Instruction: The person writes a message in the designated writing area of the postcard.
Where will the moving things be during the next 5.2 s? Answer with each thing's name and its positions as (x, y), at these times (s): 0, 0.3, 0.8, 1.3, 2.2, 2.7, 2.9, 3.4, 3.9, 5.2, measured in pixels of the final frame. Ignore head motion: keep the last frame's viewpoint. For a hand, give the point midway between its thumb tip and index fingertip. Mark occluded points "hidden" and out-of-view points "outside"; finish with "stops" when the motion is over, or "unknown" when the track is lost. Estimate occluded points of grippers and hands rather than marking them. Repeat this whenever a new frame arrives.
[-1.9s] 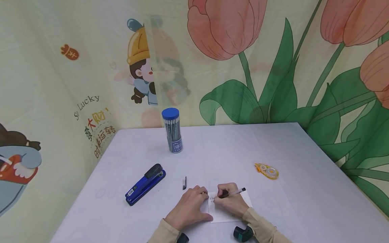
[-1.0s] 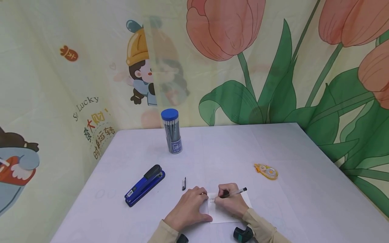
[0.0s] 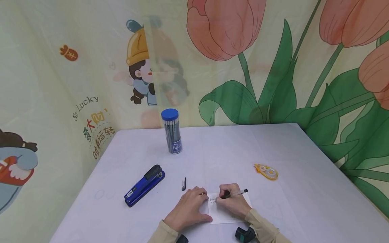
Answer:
clear pen with black grip: (232, 195) (232, 196) (232, 195) (232, 195) (233, 195) (233, 195) (233, 195) (233, 195) (233, 195) (242, 191)

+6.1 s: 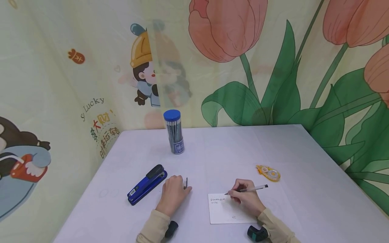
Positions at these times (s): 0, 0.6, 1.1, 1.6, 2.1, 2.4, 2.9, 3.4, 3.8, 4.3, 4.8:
clear pen with black grip: (246, 190) (248, 189) (248, 190) (248, 189) (249, 188) (249, 188) (245, 189) (242, 190) (241, 190) (239, 191) (237, 192)
clear pen cap with black clip: (185, 184) (186, 183) (187, 184) (189, 182) (201, 186) (205, 189) (212, 192) (216, 193) stops
left hand: (185, 189) (184, 188) (182, 187) (186, 185) (198, 187) (202, 190) (210, 193) (214, 195) (215, 195) stops

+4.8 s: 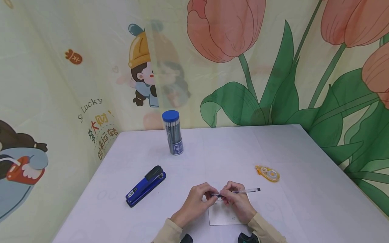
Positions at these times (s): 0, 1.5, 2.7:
clear pen with black grip: (236, 192) (229, 190) hidden

